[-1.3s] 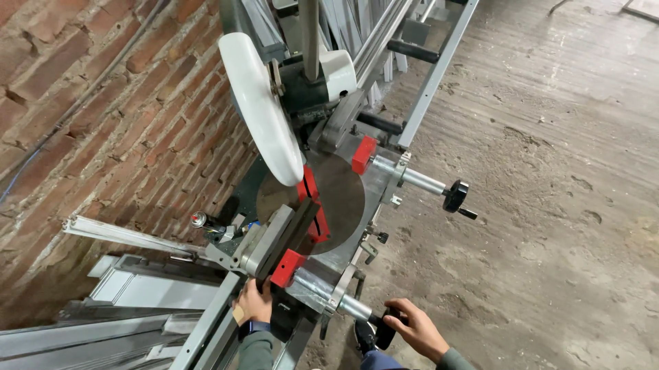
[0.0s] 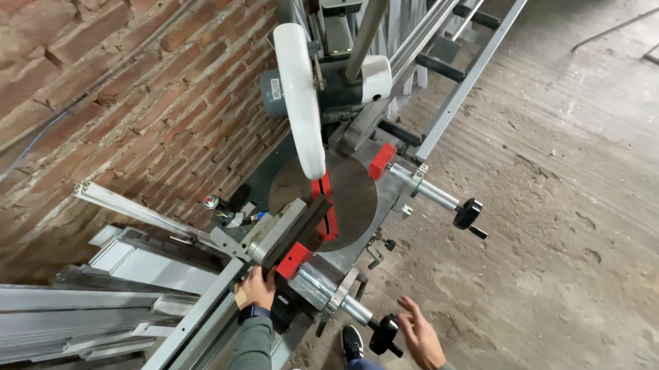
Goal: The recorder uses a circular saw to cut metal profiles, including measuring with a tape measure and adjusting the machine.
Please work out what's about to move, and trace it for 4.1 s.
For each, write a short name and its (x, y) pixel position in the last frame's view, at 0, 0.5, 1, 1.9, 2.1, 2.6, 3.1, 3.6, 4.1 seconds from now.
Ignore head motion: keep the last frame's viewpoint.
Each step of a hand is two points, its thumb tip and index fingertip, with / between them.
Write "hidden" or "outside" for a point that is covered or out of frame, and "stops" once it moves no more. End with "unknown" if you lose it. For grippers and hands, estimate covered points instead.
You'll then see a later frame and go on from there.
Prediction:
circular saw head with white guard and lever: (321, 95) (321, 95) (309, 89) (294, 164) (296, 163) (299, 164) (313, 151) (330, 149) (331, 154)
left hand: (273, 268)/(262, 271) (277, 268)/(263, 271) (278, 264)/(267, 266) (277, 268)/(268, 268) (275, 268)/(267, 269) (275, 267)/(266, 266) (276, 265)/(267, 266) (280, 262)/(269, 263) (290, 256)/(274, 251)
right hand: (400, 316)/(404, 296) (398, 286)/(394, 270) outside outside outside outside (417, 338)/(410, 321) (399, 351)/(412, 309) (398, 356)/(405, 315)

